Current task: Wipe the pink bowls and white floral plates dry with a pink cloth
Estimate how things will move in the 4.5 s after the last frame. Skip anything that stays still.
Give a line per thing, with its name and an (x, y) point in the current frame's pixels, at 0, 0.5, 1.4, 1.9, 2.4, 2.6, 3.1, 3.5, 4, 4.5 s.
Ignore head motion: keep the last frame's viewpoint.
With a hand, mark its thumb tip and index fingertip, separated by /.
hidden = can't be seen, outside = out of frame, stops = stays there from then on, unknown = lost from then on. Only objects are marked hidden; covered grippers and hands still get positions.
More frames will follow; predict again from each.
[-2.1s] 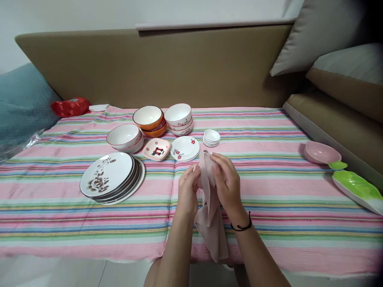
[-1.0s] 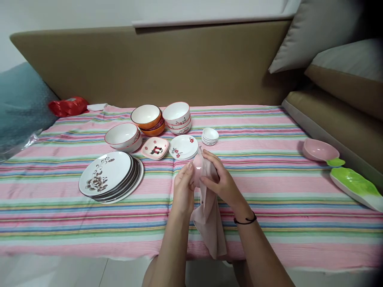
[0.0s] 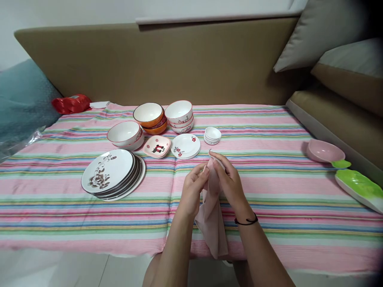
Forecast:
pink bowl with green leaf handle: (206, 174) (200, 170) (206, 170) (223, 175) (210, 172) (210, 177) (205, 175) (207, 178) (203, 171) (209, 181)
pink cloth: (211, 211) (210, 210) (214, 210) (221, 208) (221, 209) (220, 209) (216, 213) (220, 210) (216, 206) (222, 210)
left hand: (210, 168)/(213, 168) (199, 164)/(200, 166) (209, 170)/(212, 166) (223, 190)/(224, 179) (194, 167)/(203, 162) (199, 168)/(209, 165) (206, 172)/(214, 173) (197, 169)/(206, 172) (178, 166)/(193, 162) (196, 162)/(201, 179)
right hand: (215, 162)/(209, 153) (203, 174)/(202, 158) (211, 167)/(206, 156) (232, 157)/(222, 161) unknown

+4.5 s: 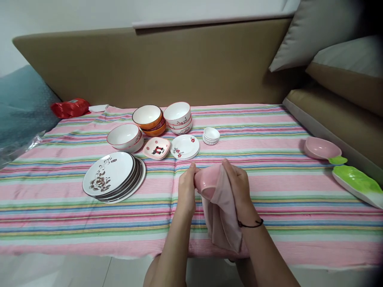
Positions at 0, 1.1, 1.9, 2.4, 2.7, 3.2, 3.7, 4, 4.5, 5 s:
pink bowl with green leaf handle: (209, 180) (213, 166) (213, 167) (214, 174) (208, 175) (196, 170) (197, 171) (205, 175) (197, 174) (201, 176)
pink cloth: (223, 209) (219, 208) (216, 212) (220, 213) (217, 209) (217, 208) (217, 209) (218, 206) (214, 212) (215, 207)
left hand: (196, 162)/(201, 179) (202, 165)/(208, 159) (206, 168)/(214, 162) (224, 180)/(223, 173) (208, 169)/(205, 184) (186, 163)/(190, 161) (192, 163)/(195, 168) (208, 168)/(203, 182) (192, 163)/(198, 162) (215, 175)/(210, 168)
right hand: (226, 159)/(232, 177) (234, 164)/(228, 153) (221, 169)/(224, 150) (228, 158)/(218, 149) (225, 162)/(220, 145) (217, 164)/(210, 163) (221, 167)/(214, 166) (218, 167)/(217, 166) (192, 183)/(192, 163) (209, 163)/(204, 156)

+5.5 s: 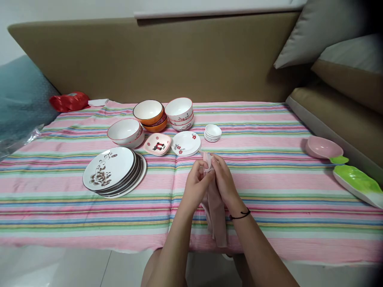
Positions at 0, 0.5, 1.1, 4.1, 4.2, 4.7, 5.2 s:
pink bowl with green leaf handle: (205, 171) (204, 170) (203, 172) (221, 165) (219, 165) (211, 169) (203, 161)
pink cloth: (215, 203) (215, 203) (215, 202) hidden (225, 194) (221, 197) (223, 194)
left hand: (216, 170)/(207, 171) (211, 168)/(208, 172) (199, 160)/(206, 168) (214, 165)/(209, 177) (210, 163)/(205, 175) (206, 165)/(195, 176) (194, 159)/(189, 168)

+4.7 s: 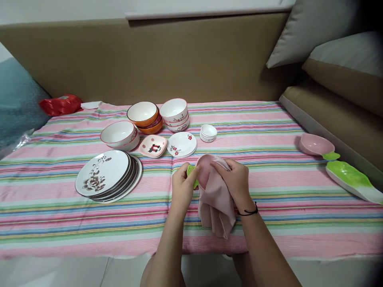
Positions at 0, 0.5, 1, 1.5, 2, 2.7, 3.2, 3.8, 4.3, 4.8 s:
pink bowl with green leaf handle: (206, 170) (198, 163) (213, 155) (209, 168) (193, 158) (197, 161) (194, 163) (196, 158) (197, 158) (194, 157)
left hand: (201, 166)/(190, 178) (189, 161)/(185, 170) (208, 167)/(208, 167) (205, 169)/(203, 173) (192, 162)/(191, 160) (193, 162)/(194, 163) (193, 172)/(187, 163) (192, 163)/(189, 164) (192, 162)/(190, 161) (189, 160)/(186, 164)
right hand: (215, 162)/(226, 173) (230, 161)/(228, 164) (217, 159)/(213, 160) (219, 163)/(216, 167) (209, 165)/(208, 169) (218, 162)/(221, 174) (214, 165)/(212, 161) (196, 173)/(190, 165) (193, 174)/(191, 159) (189, 177)/(187, 164)

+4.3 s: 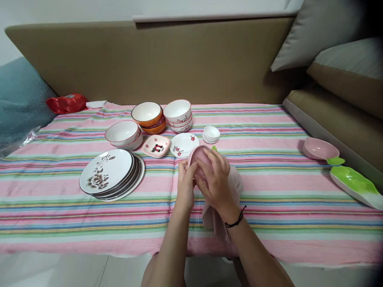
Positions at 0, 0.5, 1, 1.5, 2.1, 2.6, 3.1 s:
pink bowl with green leaf handle: (200, 159) (197, 157) (190, 156) (192, 158) (189, 157) (186, 158) (185, 161)
left hand: (196, 162)/(193, 162) (193, 161)/(189, 165) (186, 162)/(181, 161) (190, 165)/(184, 160) (185, 164)/(179, 163) (183, 165)/(176, 163) (187, 163)/(183, 159)
right hand: (196, 174)/(195, 160) (192, 177)/(191, 164) (189, 181)/(189, 169) (190, 180)/(189, 174) (188, 186)/(180, 171) (192, 182)/(185, 169) (216, 161)/(215, 159)

